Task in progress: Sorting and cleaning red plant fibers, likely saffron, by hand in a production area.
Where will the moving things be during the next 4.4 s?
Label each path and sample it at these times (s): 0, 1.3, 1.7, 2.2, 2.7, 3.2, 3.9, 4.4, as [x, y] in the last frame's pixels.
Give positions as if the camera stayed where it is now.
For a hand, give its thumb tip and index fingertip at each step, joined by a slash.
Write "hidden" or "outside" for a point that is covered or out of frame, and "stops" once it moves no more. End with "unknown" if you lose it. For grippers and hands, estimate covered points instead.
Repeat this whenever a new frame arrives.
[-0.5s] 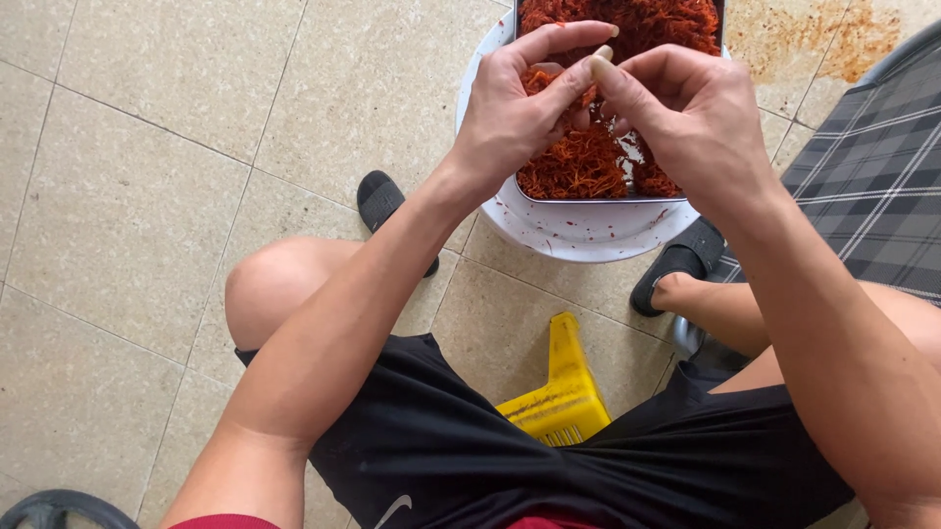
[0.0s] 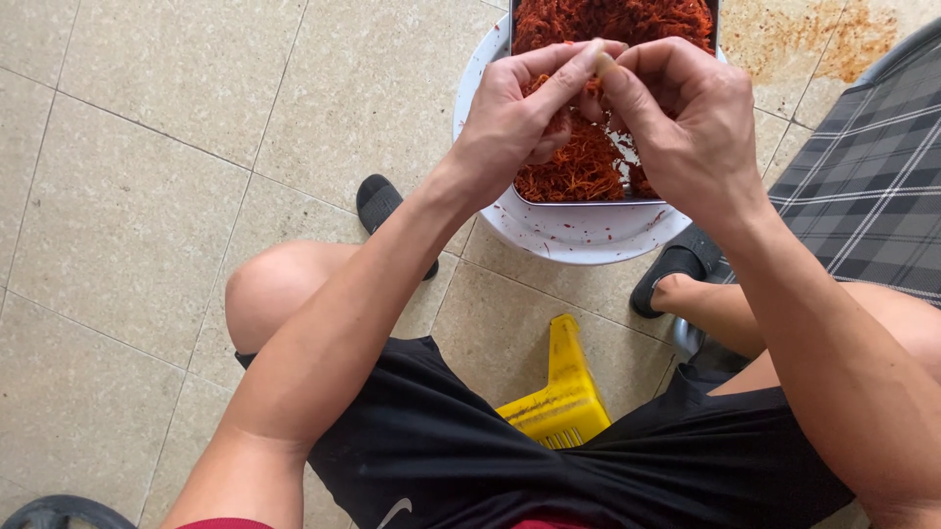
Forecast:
small bunch of red fibers: [566, 91] [557, 85] [566, 98] [561, 93] [574, 114] [558, 113] [556, 105] [576, 94]
left hand: [586, 64]/[617, 48] [575, 50]/[577, 85] [605, 92]/[622, 71] [591, 85]/[602, 71] [605, 115]/[615, 96] [584, 110]/[597, 102] [577, 75]/[594, 55] [592, 94]/[603, 87]
right hand: [606, 74]/[606, 82] [641, 54]/[627, 67] [630, 57]/[625, 67] [660, 38]/[645, 64] [626, 66]/[618, 77] [640, 63]/[632, 73] [582, 131]/[580, 122] [602, 106]/[614, 91]

